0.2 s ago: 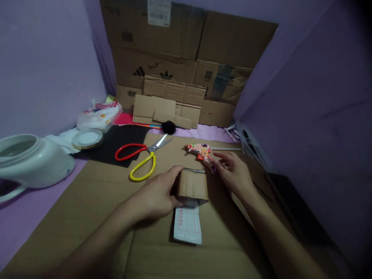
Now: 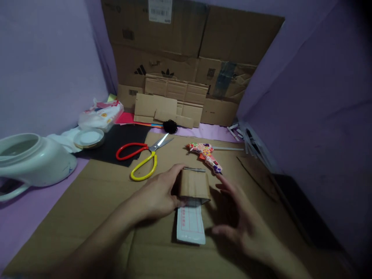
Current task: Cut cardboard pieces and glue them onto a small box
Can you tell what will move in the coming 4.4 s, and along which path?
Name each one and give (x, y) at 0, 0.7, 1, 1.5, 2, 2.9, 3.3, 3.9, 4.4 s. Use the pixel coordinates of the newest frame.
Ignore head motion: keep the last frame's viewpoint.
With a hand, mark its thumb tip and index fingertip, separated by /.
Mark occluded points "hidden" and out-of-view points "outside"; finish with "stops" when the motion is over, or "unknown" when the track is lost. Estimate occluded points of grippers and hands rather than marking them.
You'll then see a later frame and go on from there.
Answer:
left hand: (191, 204)/(191, 170) (174, 199)/(191, 167) (183, 215)/(192, 166) (188, 178)/(193, 168) (190, 184)/(195, 170) (190, 185)/(194, 170) (192, 211)/(194, 171) (197, 204)/(191, 169) (198, 209)/(199, 173)
right hand: (211, 220)/(218, 176) (205, 213)/(206, 181) (205, 212)/(202, 187) (205, 218)/(203, 187) (204, 217)/(201, 187) (204, 205)/(202, 185) (204, 206)/(203, 184) (210, 206)/(214, 190) (212, 204)/(211, 193)

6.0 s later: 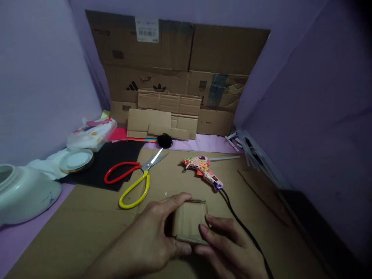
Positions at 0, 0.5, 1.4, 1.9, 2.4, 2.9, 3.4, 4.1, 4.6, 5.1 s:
small cardboard box: (191, 222) (191, 220) (205, 243) (203, 244) (198, 204) (193, 211) (209, 224) (205, 223) (210, 229) (204, 225)
left hand: (197, 253)/(196, 202) (194, 252)/(196, 201) (185, 252)/(208, 209) (200, 265)/(204, 202) (184, 202)/(180, 193) (198, 241)/(187, 189) (178, 209)/(181, 178) (194, 233)/(180, 179) outside/(186, 191) (191, 250)/(185, 194)
right hand: (203, 248)/(201, 230) (203, 246)/(202, 232) outside/(219, 215) outside/(214, 211) (210, 235)/(215, 211) (210, 232)/(214, 231) (228, 249)/(211, 195) (223, 228)/(204, 193) (217, 276)/(212, 196) (201, 262)/(207, 194)

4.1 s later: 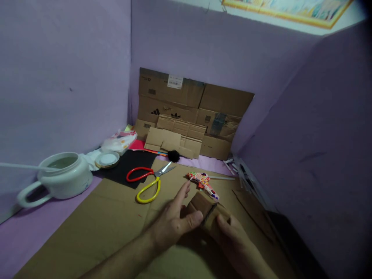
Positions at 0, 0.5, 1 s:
left hand: (199, 212)/(189, 183) (217, 260)/(192, 193) (192, 238)/(190, 196)
right hand: (218, 214)/(205, 195) (213, 235)/(212, 197) (201, 239)/(207, 197)

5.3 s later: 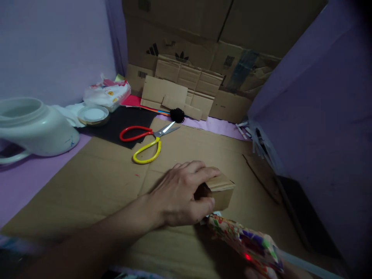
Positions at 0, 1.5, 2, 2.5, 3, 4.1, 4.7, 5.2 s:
small cardboard box: (216, 193) (216, 193) (217, 194) (212, 186) (198, 179) (202, 182) (205, 182) (201, 183)
left hand: (211, 203)/(223, 176) (210, 201)/(223, 175) (211, 200)/(222, 175) (208, 189)/(214, 166) (191, 169)/(196, 162) (184, 186)/(207, 166) (188, 175)/(206, 167) (173, 202)/(199, 168)

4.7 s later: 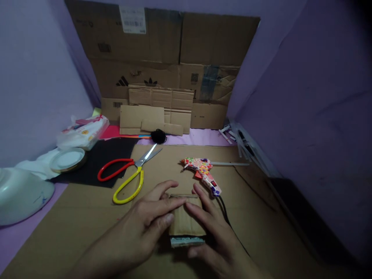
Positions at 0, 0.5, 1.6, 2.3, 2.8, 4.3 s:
small cardboard box: (187, 219) (186, 218) (187, 218) (187, 213) (194, 215) (204, 236)
left hand: (169, 214)/(188, 198) (159, 250)/(182, 199) (168, 237)/(179, 190) (179, 196)/(178, 199) (175, 191)/(184, 196) (200, 255)/(195, 204)
right hand: (189, 256)/(189, 206) (192, 245)/(197, 199) (195, 244)/(200, 192) (187, 257)/(200, 183) (196, 233)/(207, 184) (210, 278)/(221, 206)

